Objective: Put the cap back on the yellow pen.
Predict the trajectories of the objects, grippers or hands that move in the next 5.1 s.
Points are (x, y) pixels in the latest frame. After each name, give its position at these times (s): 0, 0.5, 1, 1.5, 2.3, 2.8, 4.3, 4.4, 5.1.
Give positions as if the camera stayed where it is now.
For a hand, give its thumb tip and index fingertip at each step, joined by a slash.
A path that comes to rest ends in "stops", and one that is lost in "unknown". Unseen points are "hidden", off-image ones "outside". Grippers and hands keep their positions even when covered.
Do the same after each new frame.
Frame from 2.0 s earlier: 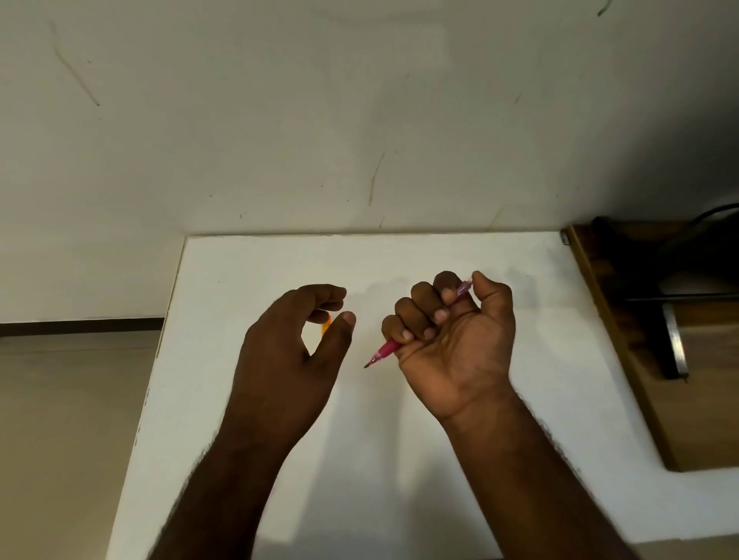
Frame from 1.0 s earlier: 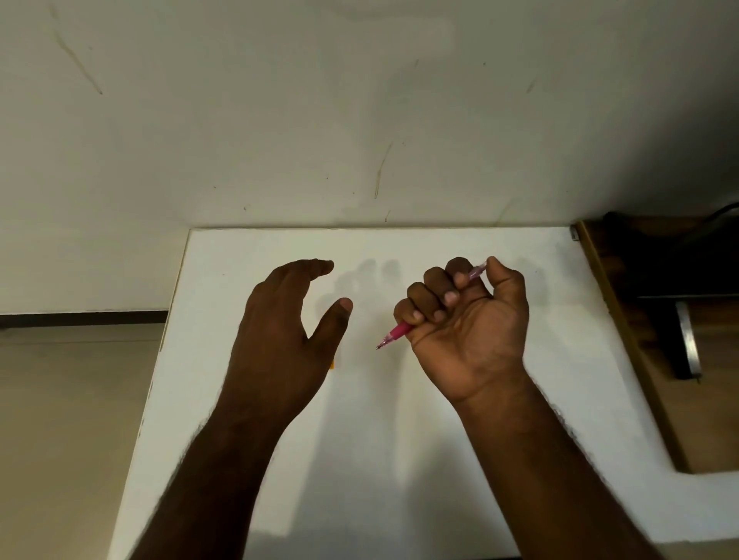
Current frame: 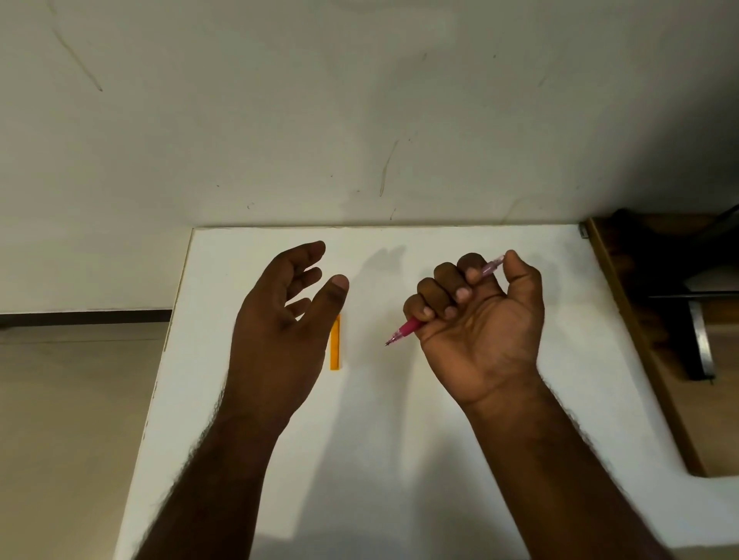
pink mechanical pencil: (446, 300) (443, 302) (441, 303) (438, 305) (445, 298) (454, 291) (451, 277) (452, 283) (449, 284)
left hand: (333, 277)/(320, 245) (335, 274)/(313, 239) (332, 275)/(300, 231) (330, 274)/(300, 232) (329, 275)/(301, 235) (334, 274)/(309, 237) (340, 274)/(315, 237) stops
right hand: (495, 255)/(473, 284) (489, 254)/(468, 282) (490, 254)/(468, 285) (486, 255)/(468, 287) (495, 255)/(473, 281) (501, 247)/(474, 277) (495, 226)/(445, 251) (489, 228)/(455, 271) (493, 236)/(461, 278)

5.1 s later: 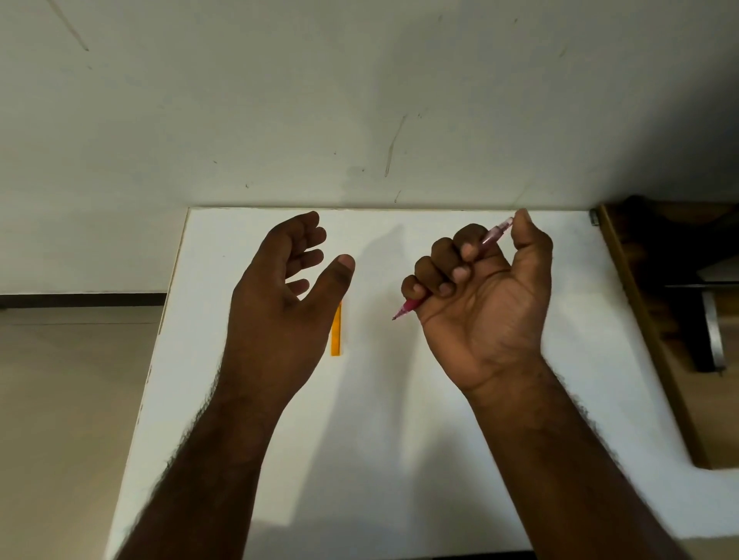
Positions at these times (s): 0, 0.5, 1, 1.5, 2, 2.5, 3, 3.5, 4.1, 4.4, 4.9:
right hand: (502, 218)/(467, 262) (499, 221)/(469, 265) (492, 223)/(467, 268) (489, 228)/(467, 270) (484, 220)/(457, 230) (499, 221)/(473, 265) (487, 218)/(467, 268) (480, 221)/(459, 266) (482, 219)/(452, 262) (487, 222)/(457, 258) (478, 220)/(450, 226)

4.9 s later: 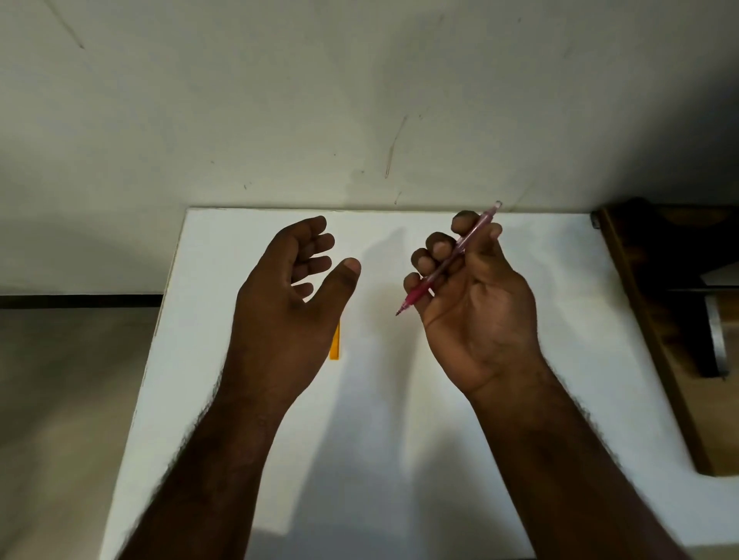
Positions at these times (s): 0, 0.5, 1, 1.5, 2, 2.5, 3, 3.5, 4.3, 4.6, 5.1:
pink mechanical pencil: (449, 257) (451, 268) (453, 270) (451, 272) (450, 274) (450, 274) (447, 275) (449, 273) (448, 273) (440, 265) (443, 272)
right hand: (479, 222)/(452, 228) (494, 214)/(461, 258) (499, 220)/(469, 261) (496, 224)/(465, 262) (498, 226)/(468, 264) (493, 225)/(466, 264) (491, 224)/(463, 264) (494, 223)/(464, 260) (495, 225)/(464, 263) (480, 217)/(445, 233) (491, 218)/(454, 255)

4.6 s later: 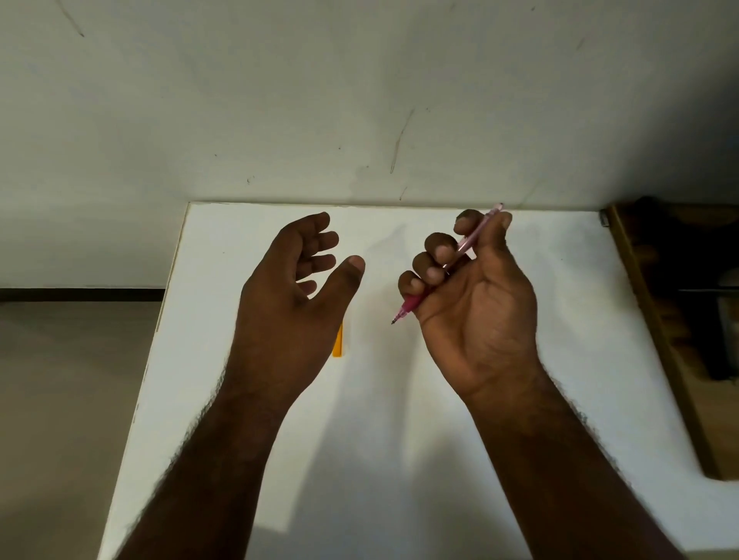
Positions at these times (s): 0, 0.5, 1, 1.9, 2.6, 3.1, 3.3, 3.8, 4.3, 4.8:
pink mechanical pencil: (448, 263) (451, 271) (447, 276) (454, 275) (450, 280) (451, 279) (452, 276) (449, 283) stops
right hand: (490, 215)/(454, 231) (502, 216)/(463, 254) (493, 223)/(464, 260) (501, 226)/(470, 260) (495, 231)/(467, 265) (496, 229)/(466, 264) (498, 226)/(464, 261) (496, 229)/(470, 271) (495, 228)/(474, 276) (499, 223)/(469, 275)

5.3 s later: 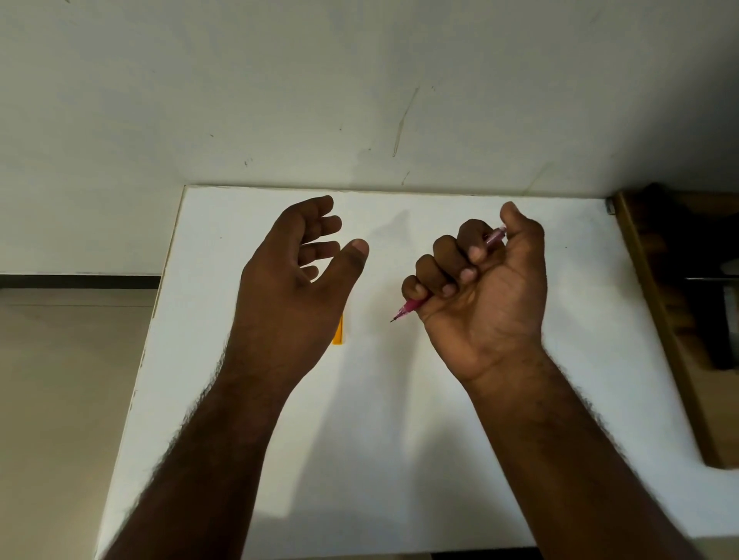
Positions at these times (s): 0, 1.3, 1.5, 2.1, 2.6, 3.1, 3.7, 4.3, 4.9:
pink mechanical pencil: (450, 274) (450, 276) (453, 274) (464, 268) (463, 270) (463, 269) (428, 277) (425, 293) (409, 293)
left hand: (356, 241)/(331, 203) (351, 243)/(327, 204) (354, 260)/(327, 207) (373, 303)/(342, 220) (381, 303)/(348, 219) (389, 300)/(352, 222) (345, 298)/(339, 272) (352, 303)/(337, 273) (340, 316)/(339, 283)
right hand: (496, 211)/(475, 263) (502, 214)/(476, 266) (511, 217)/(486, 261) (531, 222)/(503, 254) (524, 227)/(504, 259) (531, 224)/(500, 257) (432, 244)/(419, 244) (465, 230)/(436, 262) (407, 268)/(391, 260)

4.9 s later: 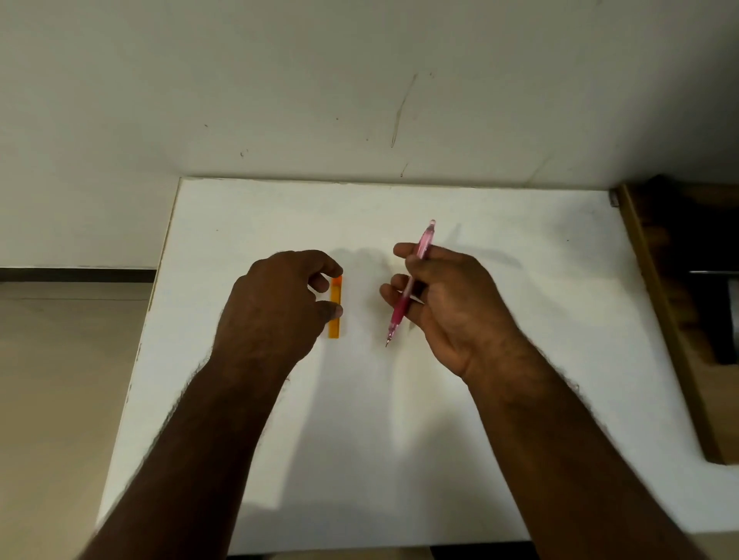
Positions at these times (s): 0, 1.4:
pink mechanical pencil: (410, 284) (397, 303)
right hand: (408, 259)/(392, 251) (383, 272)/(406, 279)

